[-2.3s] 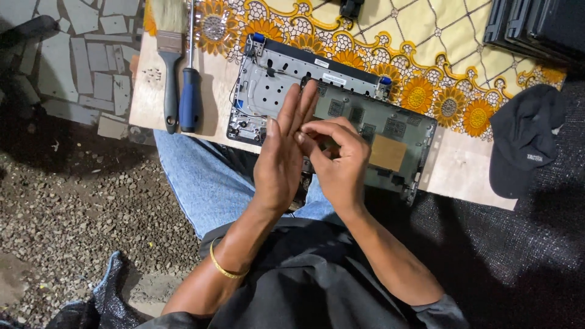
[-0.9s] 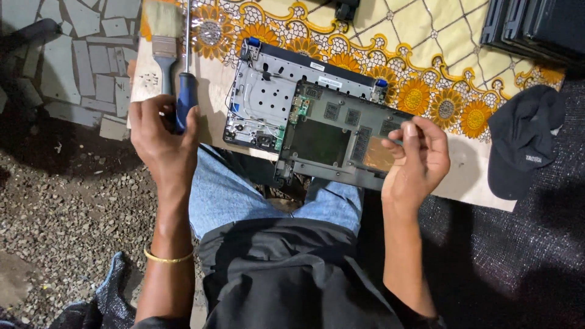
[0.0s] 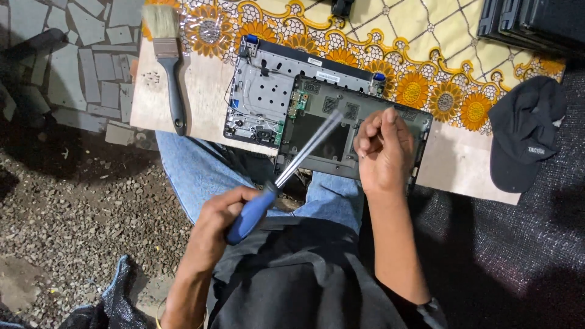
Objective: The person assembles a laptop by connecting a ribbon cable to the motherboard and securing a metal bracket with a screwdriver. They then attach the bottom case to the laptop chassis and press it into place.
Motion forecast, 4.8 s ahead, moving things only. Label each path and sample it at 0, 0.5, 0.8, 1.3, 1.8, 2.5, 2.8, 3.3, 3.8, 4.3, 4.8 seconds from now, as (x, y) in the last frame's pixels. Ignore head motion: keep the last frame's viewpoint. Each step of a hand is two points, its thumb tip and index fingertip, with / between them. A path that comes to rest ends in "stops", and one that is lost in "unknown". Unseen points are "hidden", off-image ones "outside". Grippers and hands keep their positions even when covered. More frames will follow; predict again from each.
blue-handled screwdriver: (275, 186) (306, 198) (310, 199) (310, 208) (316, 207) (289, 192) (296, 183) (259, 113) (283, 62) (285, 63) (289, 65)
left hand: (239, 210)/(267, 207) (289, 226)/(293, 218) (295, 227)/(296, 222) (293, 235)/(297, 227) (298, 233)/(299, 230) (261, 214)/(248, 198) (258, 216)/(237, 192) (232, 117)/(195, 75) (299, 66)/(283, 37) (302, 65)/(285, 39) (305, 66)/(291, 48)
right hand: (388, 114)/(376, 129) (398, 119)/(385, 126) (401, 122)/(388, 129) (403, 122)/(385, 137) (406, 123)/(397, 140) (372, 128)/(374, 141) (370, 122)/(360, 136) (349, 108)/(356, 99) (309, 99)/(317, 98) stops

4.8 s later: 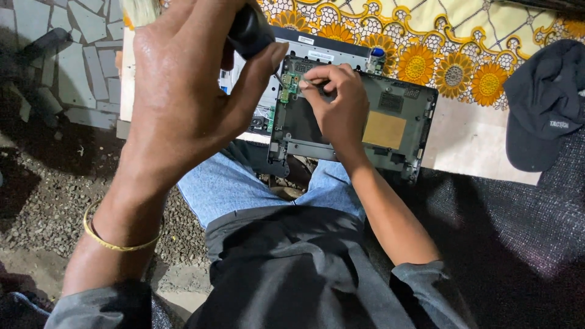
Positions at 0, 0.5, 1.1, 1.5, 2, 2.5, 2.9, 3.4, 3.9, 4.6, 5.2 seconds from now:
blue-handled screwdriver: (253, 40) (250, 41) (250, 45) (261, 53) (267, 21) hidden hidden hidden (312, 50) (306, 6) (277, 33)
left hand: (277, 41)/(257, 21) (277, 42)/(262, 13) (277, 48)/(273, 9) (285, 59)/(287, 7) (291, 40)/(323, 7) (296, 76)/(338, 52) (294, 70)/(359, 8) (333, 73)/outside (346, 37)/(327, 0) (338, 32)/outside (329, 44)/(306, 49)
right hand: (304, 84)/(305, 79) (299, 88)/(293, 89) (295, 92)/(292, 92) (295, 90)/(294, 95) (295, 91)/(295, 90) (304, 88)/(299, 101) (305, 91)/(300, 88) (313, 79)/(312, 83) (312, 45)/(318, 47) (300, 54)/(309, 6) (307, 66)/(297, 37)

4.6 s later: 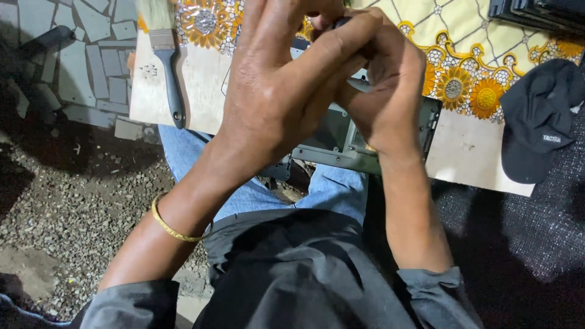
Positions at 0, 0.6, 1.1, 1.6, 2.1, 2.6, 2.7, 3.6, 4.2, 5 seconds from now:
blue-handled screwdriver: (341, 25) (313, 50) hidden hidden hidden hidden hidden (199, 63) (215, 99) (215, 99)
black laptop bottom case: (352, 128) (352, 128) (352, 128) (352, 128) (348, 96) (346, 90) (347, 92) (438, 146) (426, 131) (355, 62)
left hand: (360, 47)/(367, 16) (354, 58)/(333, 62) (343, 76)/(386, 53) (276, 55)/(321, 3) (238, 41)/(232, 60) (263, 45)/(245, 82) (268, 45)/(248, 80) (205, 84)/(196, 61) (309, 150)/(297, 107) (204, 10)/outside
right hand: (316, 64)/(329, 20) (323, 75)/(316, 48) (316, 87)/(318, 63) (312, 74)/(331, 20) (393, 66)/(429, 46) (391, 61)/(408, 67) (392, 61)/(407, 62) (508, 165)/(512, 163) (532, 185)/(545, 175) (469, 61)/(446, 28)

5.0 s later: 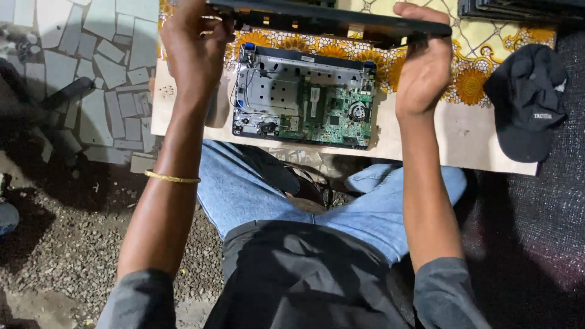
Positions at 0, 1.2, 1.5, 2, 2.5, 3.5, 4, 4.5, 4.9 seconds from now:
black laptop bottom case: (329, 20) (326, 37) (326, 37) (328, 33) (327, 49) (316, 92) (311, 97) (309, 95) (311, 91)
left hand: (212, 29)/(226, 9) (233, 38)/(236, 27) (231, 38)/(235, 23) (232, 32)/(237, 22) (232, 42)/(234, 33) (240, 85)/(238, 69) (226, 99)/(242, 78) (229, 100)/(242, 83) (232, 101)/(242, 81)
right hand: (432, 35)/(409, 13) (428, 48)/(413, 36) (421, 50)/(407, 37) (422, 44)/(420, 52) (420, 58)/(390, 46) (392, 120)/(375, 96) (380, 134)/(369, 109) (375, 135)/(366, 113) (362, 139)/(364, 116)

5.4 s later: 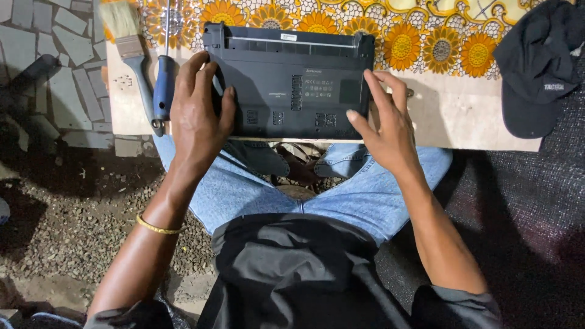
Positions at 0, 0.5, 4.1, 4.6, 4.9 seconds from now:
left hand: (229, 86)/(214, 64) (235, 77)/(219, 51) unknown
right hand: (353, 112)/(367, 71) (340, 89)/(366, 56) (373, 70)/(372, 64) stops

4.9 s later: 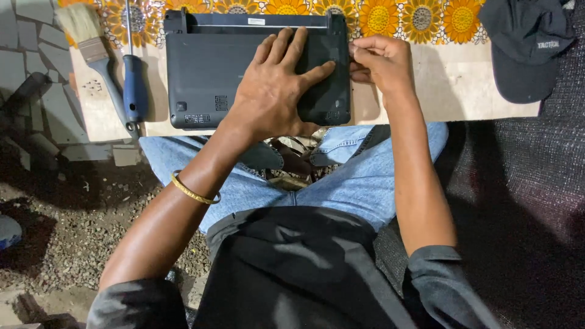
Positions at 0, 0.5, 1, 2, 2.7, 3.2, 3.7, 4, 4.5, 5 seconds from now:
left hand: (320, 132)/(334, 61) (317, 127)/(336, 60) (207, 116)/(173, 92) (189, 109)/(160, 88) (191, 87)/(170, 64) (220, 111)/(196, 82) (237, 131)/(209, 94) (236, 128)/(208, 93) (229, 123)/(192, 81) (219, 120)/(186, 75)
right hand: (350, 50)/(350, 43) (338, 58)/(345, 48) (341, 56)/(351, 49) (341, 56)/(355, 39) (337, 57)/(352, 41) (337, 65)/(353, 49) (333, 94)/(352, 73) (333, 112)/(354, 87) (329, 130)/(330, 128) (234, 124)/(251, 134)

